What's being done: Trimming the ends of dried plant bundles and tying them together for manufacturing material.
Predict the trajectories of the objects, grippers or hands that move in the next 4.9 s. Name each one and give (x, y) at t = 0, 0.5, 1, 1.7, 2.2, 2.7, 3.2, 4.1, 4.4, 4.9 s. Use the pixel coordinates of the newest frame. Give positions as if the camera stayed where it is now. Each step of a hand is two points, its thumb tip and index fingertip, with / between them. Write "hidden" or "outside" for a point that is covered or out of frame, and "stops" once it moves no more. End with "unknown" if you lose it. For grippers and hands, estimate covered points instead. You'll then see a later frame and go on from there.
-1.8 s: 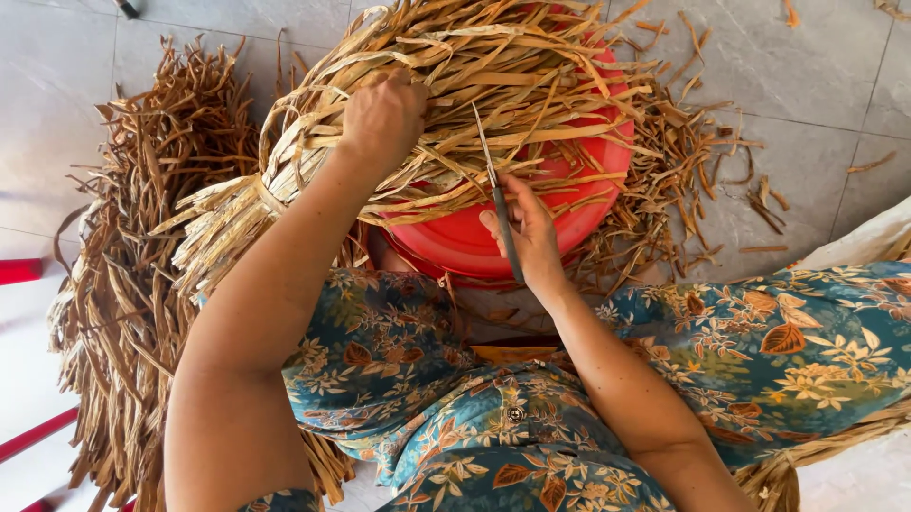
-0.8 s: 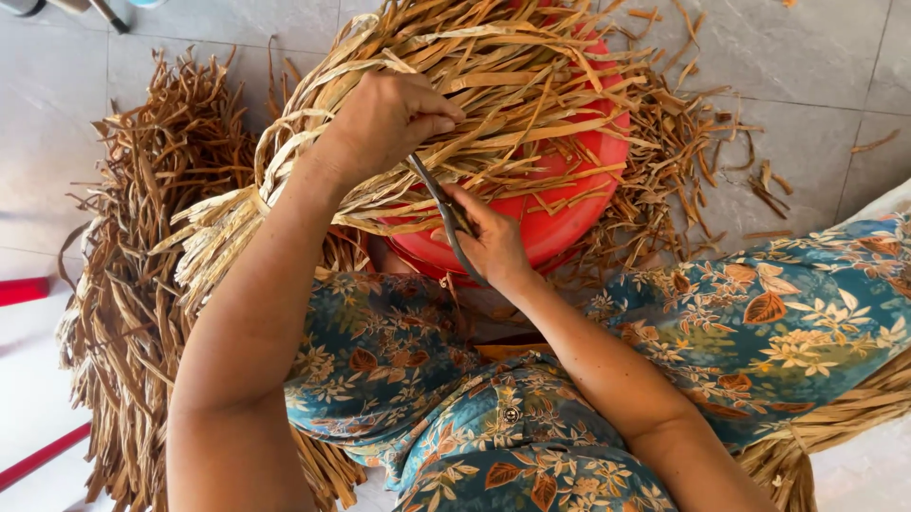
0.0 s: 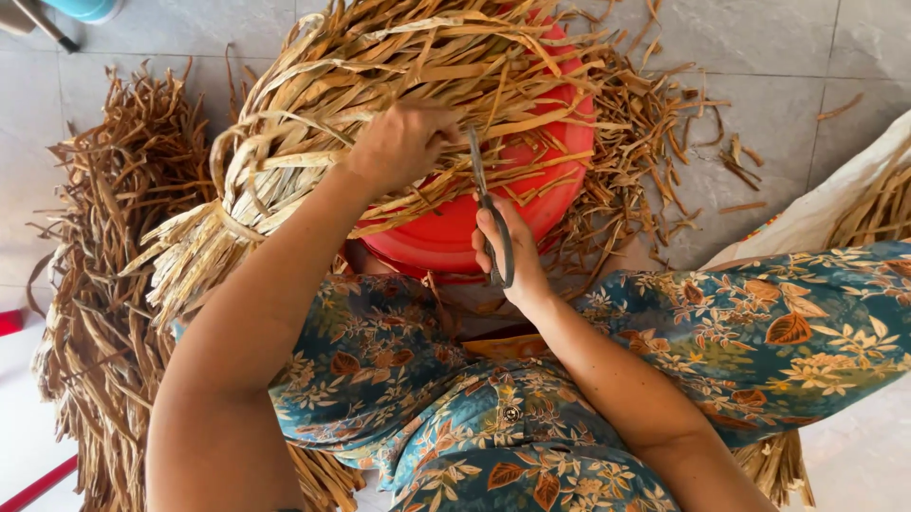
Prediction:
black-handled scissors: (485, 203) (489, 207) (471, 193) (510, 190) (515, 193) (523, 192) (531, 190) (449, 192) (443, 187) (440, 207)
pale tied bundle of dried stalks: (373, 128) (376, 132) (379, 132) (386, 131) (391, 120) (386, 125) (386, 125) outside outside outside
left hand: (432, 127)/(447, 133) (456, 127)/(451, 115) (453, 119)/(451, 117) (393, 104)/(394, 29) (339, 59)/outside (257, 86)/(255, 34) (275, 238)/(315, 228) outside outside (397, 43)/outside
right hand: (483, 213)/(472, 197) (484, 217)/(476, 201) (453, 222)/(474, 179) (508, 201)/(501, 188) (514, 208)/(504, 197) (522, 207)/(509, 194) (521, 194)/(510, 191) (470, 222)/(463, 183) (468, 210)/(455, 177) (550, 58)/outside

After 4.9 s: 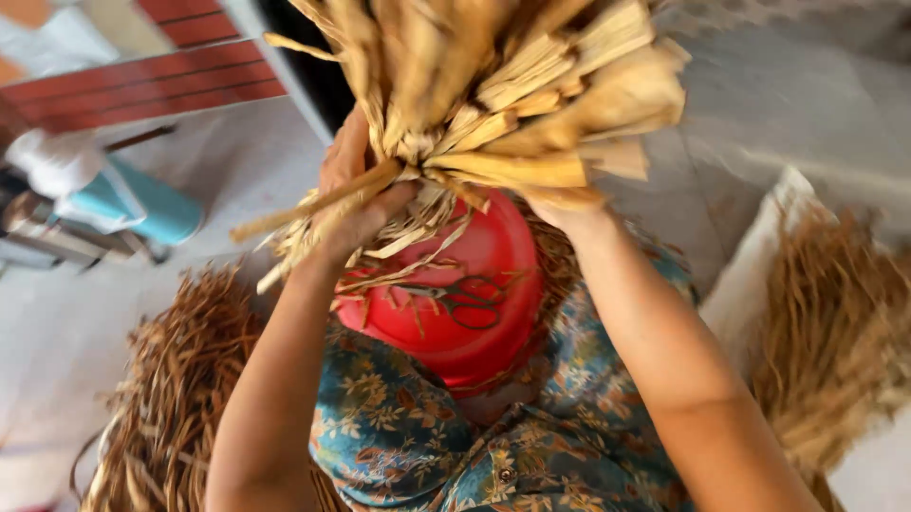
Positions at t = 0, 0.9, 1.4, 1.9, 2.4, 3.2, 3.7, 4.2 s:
black-handled scissors: (448, 297) (448, 297) (448, 297) (448, 297) (448, 297) (546, 271) (536, 265) (542, 263)
pale tied bundle of dried stalks: (463, 121) outside outside outside outside hidden hidden hidden
tangled bunch of brown dried stalks: hidden hidden hidden hidden hidden (230, 369) (248, 397) (321, 383)
left hand: (404, 164)/(368, 97) (900, 349)/outside (831, 464)/outside (870, 461)/outside (745, 500)/(786, 480) (221, 368)/(220, 362) (261, 369)/(210, 358) (342, 397)/(319, 400)
right hand: (494, 171)/(481, 141) outside outside outside outside (560, 298)/(562, 261) (571, 287)/(561, 256) (576, 287)/(567, 255)

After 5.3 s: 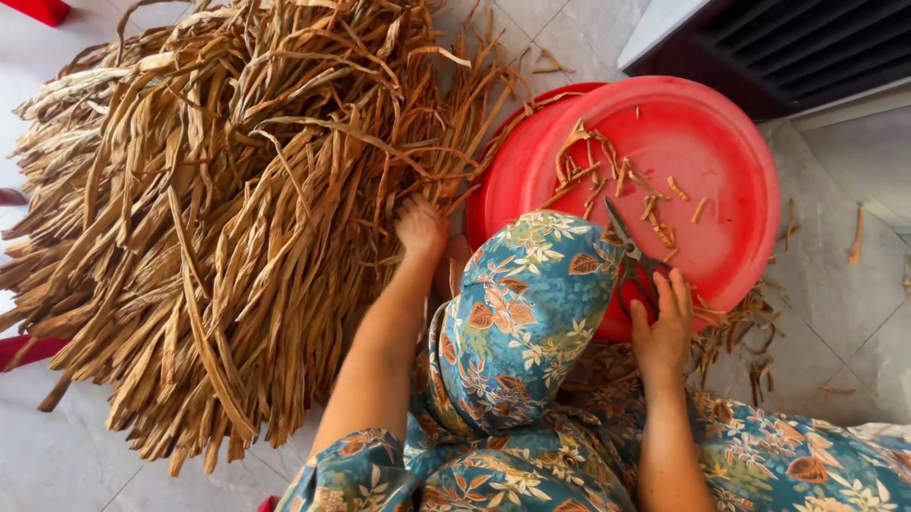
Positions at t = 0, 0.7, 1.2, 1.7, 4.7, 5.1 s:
black-handled scissors: (632, 256) (635, 250) (655, 266) outside outside hidden
golden-brown bundle of dried stalks: (434, 192) (409, 223) (509, 127) (670, 128) (805, 203) (634, 152)
dried stalk binding strip: hidden (411, 133) (408, 5) outside hidden (466, 65)
left hand: (444, 211)/(417, 197) (425, 159)/(409, 139) (373, 3)/outside outside (846, 140)/(820, 18) (588, 174)/(573, 148)
right hand: (637, 299)/(660, 272) (641, 287)/(668, 262) (652, 285)/(654, 261) outside (886, 78)/(839, 70) (550, 170)/(584, 75)

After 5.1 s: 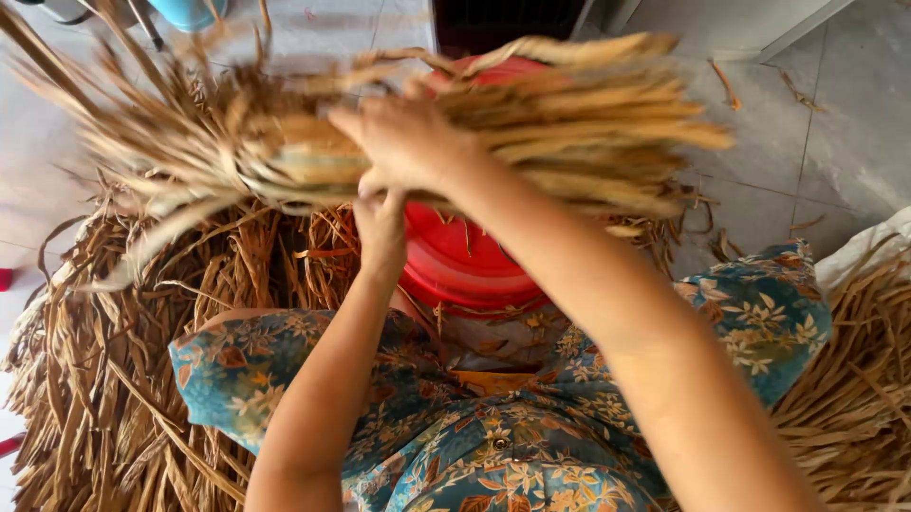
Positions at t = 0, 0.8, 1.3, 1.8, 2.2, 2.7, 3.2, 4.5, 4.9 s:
golden-brown bundle of dried stalks: (413, 142) (428, 197) (430, 212) (425, 198) (405, 202) (392, 206) (391, 213) (378, 213) (388, 223)
dried stalk binding strip: (235, 168) (290, 231) (296, 242) (312, 216) (315, 218) (314, 220) (326, 220) (317, 224) (333, 235)
left hand: (400, 177)/(390, 163) (439, 261)/(447, 269) (293, 231)/(293, 288) (287, 218)/(299, 203) (292, 212)/(295, 191) (291, 198)/(303, 178) (311, 201)/(312, 171) (299, 197)/(303, 168) (320, 215)/(319, 167)
right hand: (365, 194)/(338, 114) (479, 264)/(465, 260) (473, 290)/(469, 299) (354, 208)/(339, 196) (329, 168)/(324, 154) (273, 149)/(267, 136) (370, 204)/(367, 186) (373, 214)/(370, 165) (301, 124)/(300, 119)

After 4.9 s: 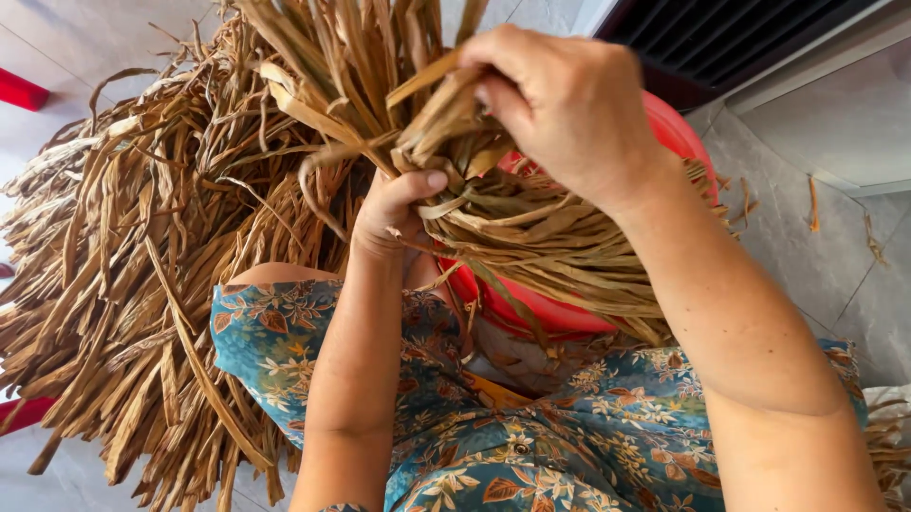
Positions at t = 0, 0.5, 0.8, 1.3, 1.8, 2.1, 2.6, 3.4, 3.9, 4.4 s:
golden-brown bundle of dried stalks: (491, 206) (495, 207) (499, 215) (506, 223) (505, 225) (507, 220) (508, 220) (495, 204) (497, 220) (490, 200)
dried stalk binding strip: (448, 203) (448, 194) (462, 197) (471, 201) (492, 183) (503, 173) (518, 169) (460, 213) (449, 218) (455, 178)
left hand: (433, 173)/(444, 121) (426, 169)/(444, 117) (437, 182)/(446, 128) (468, 197)/(468, 140) (472, 200)/(474, 137) (470, 196)/(476, 134) (453, 185)/(459, 122) (447, 181)/(452, 122) (436, 195)/(445, 135) (452, 148)/(433, 104)
right hand: (481, 79)/(486, 75) (487, 200)/(498, 161) (495, 175)/(505, 163) (499, 191)/(501, 173) (531, 173)/(541, 171) (523, 163)/(523, 137) (553, 120)/(566, 116) (497, 236)/(500, 221) (468, 187)/(470, 162) (511, 147)/(501, 141)

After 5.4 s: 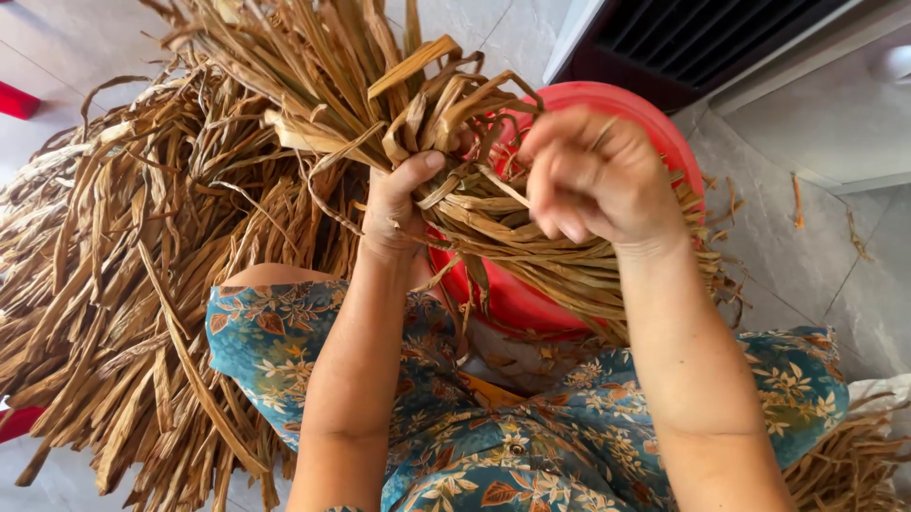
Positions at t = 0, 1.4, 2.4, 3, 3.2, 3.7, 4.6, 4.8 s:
golden-brown bundle of dried stalks: (484, 199) (476, 180) (484, 191) (480, 178) (477, 172) (461, 176) (473, 183) (450, 208)
dried stalk binding strip: (491, 181) (449, 202) (459, 149) (448, 185) (452, 206) (597, 332) hidden hidden
left hand: (437, 161)/(433, 110) (421, 117)/(417, 106) (437, 121)/(430, 100) (433, 119)/(423, 104) (418, 115)/(405, 101) (367, 100)/(370, 94) (342, 106)/(357, 76) (249, 143)/(268, 116)
right hand: (556, 161)/(531, 158) (434, 277)/(440, 252) (477, 113)/(482, 108) (439, 173)/(442, 163) (454, 227)/(458, 223) (769, 397)/(745, 376) (476, 185)/(460, 164) (490, 176)/(473, 153)

